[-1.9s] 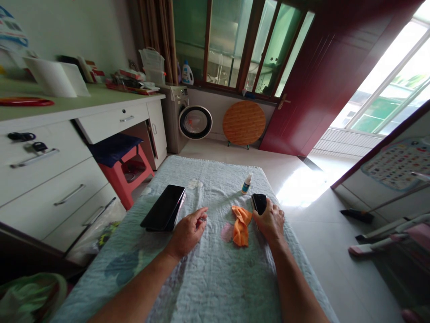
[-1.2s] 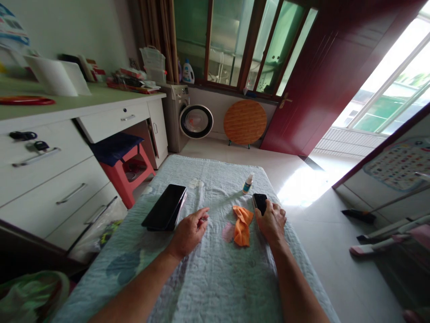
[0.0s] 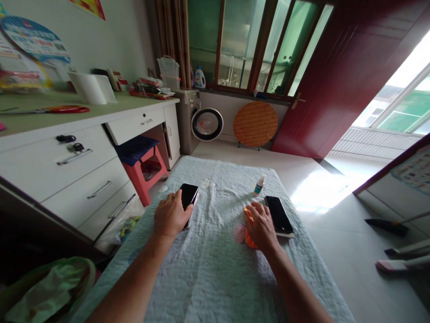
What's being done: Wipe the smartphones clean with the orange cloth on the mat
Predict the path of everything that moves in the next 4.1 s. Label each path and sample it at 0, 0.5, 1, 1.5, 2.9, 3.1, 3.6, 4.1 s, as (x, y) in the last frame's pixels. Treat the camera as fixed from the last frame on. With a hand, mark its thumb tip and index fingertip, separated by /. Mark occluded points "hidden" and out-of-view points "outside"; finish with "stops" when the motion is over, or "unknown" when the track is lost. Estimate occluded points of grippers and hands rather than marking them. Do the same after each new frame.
orange cloth: (250, 231) (249, 229) (250, 226) (247, 228) (240, 221) (238, 222) stops
black smartphone: (184, 199) (185, 200) (199, 204) (219, 226) (230, 238) stops
left hand: (189, 203)/(181, 191) (191, 203)/(179, 187) (199, 204)/(193, 188) (218, 222)/(215, 208) (221, 225)/(223, 215) (218, 224)/(221, 216) (213, 221)/(215, 213) (224, 230)/(222, 218)
right hand: (248, 215)/(245, 210) (246, 217)/(244, 208) (252, 218)/(251, 212) (245, 215)/(245, 219) (238, 218)/(237, 225) (236, 220)/(236, 227) (232, 224)/(233, 232) (238, 222)/(235, 228)

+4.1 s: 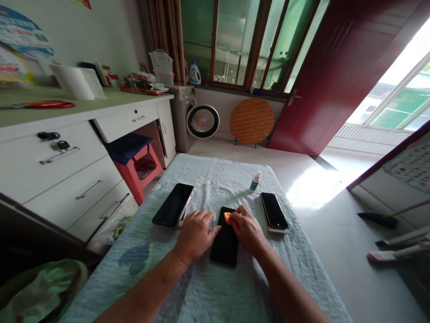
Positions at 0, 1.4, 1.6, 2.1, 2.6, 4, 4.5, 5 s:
orange cloth: (230, 220) (236, 219) (235, 216) (223, 211) (236, 210) (240, 215) (239, 229) (237, 232)
black smartphone: (225, 236) (228, 236) (228, 236) (227, 237) (229, 235) (229, 229) (227, 226) (225, 225)
left hand: (218, 228)/(217, 215) (227, 271)/(228, 216) (226, 270)/(226, 217) (226, 271)/(224, 216) (229, 267)/(228, 222) (235, 258)/(229, 221) (232, 251)/(225, 218) (231, 250)/(223, 216)
right hand: (233, 219)/(230, 225) (233, 216)/(231, 222) (232, 213)/(231, 219) (222, 215)/(216, 211) (236, 211)/(233, 213) (240, 210)/(239, 215) (237, 225)/(237, 233) (234, 225)/(235, 233)

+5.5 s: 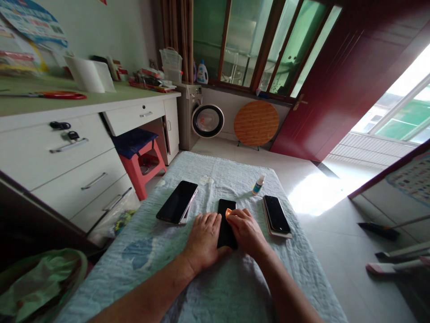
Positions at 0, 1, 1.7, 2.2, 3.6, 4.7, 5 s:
orange cloth: (231, 215) (232, 206) (228, 206) (238, 204) (233, 205) (236, 205) (229, 209)
left hand: (231, 250)/(223, 217) (230, 249)/(224, 218) (229, 249)/(226, 222) (230, 248)/(225, 220) (228, 248)/(225, 226) (225, 246)/(223, 232) (223, 245)/(219, 235)
right hand: (230, 220)/(225, 223) (230, 215)/(223, 211) (221, 215)/(216, 207) (231, 208)/(229, 201) (228, 215)/(225, 204) (232, 215)/(229, 203) (228, 222)/(220, 212)

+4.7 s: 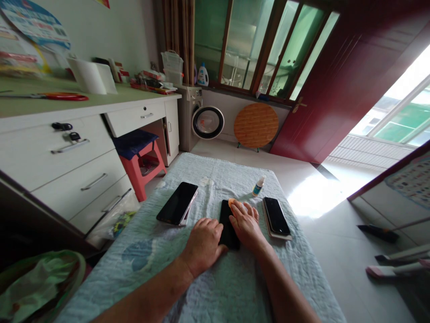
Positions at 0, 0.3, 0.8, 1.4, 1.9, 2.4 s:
orange cloth: (236, 206) (229, 210) (227, 216) (235, 208) (228, 218) (231, 214)
left hand: (225, 248)/(223, 234) (223, 247)/(219, 236) (223, 243)/(219, 233) (225, 243)/(220, 235) (231, 238)/(221, 231) (225, 241)/(220, 233)
right hand: (232, 217)/(229, 205) (228, 224)/(220, 213) (224, 227)/(216, 220) (230, 223)/(228, 208) (224, 243)/(217, 224) (225, 232)/(221, 214)

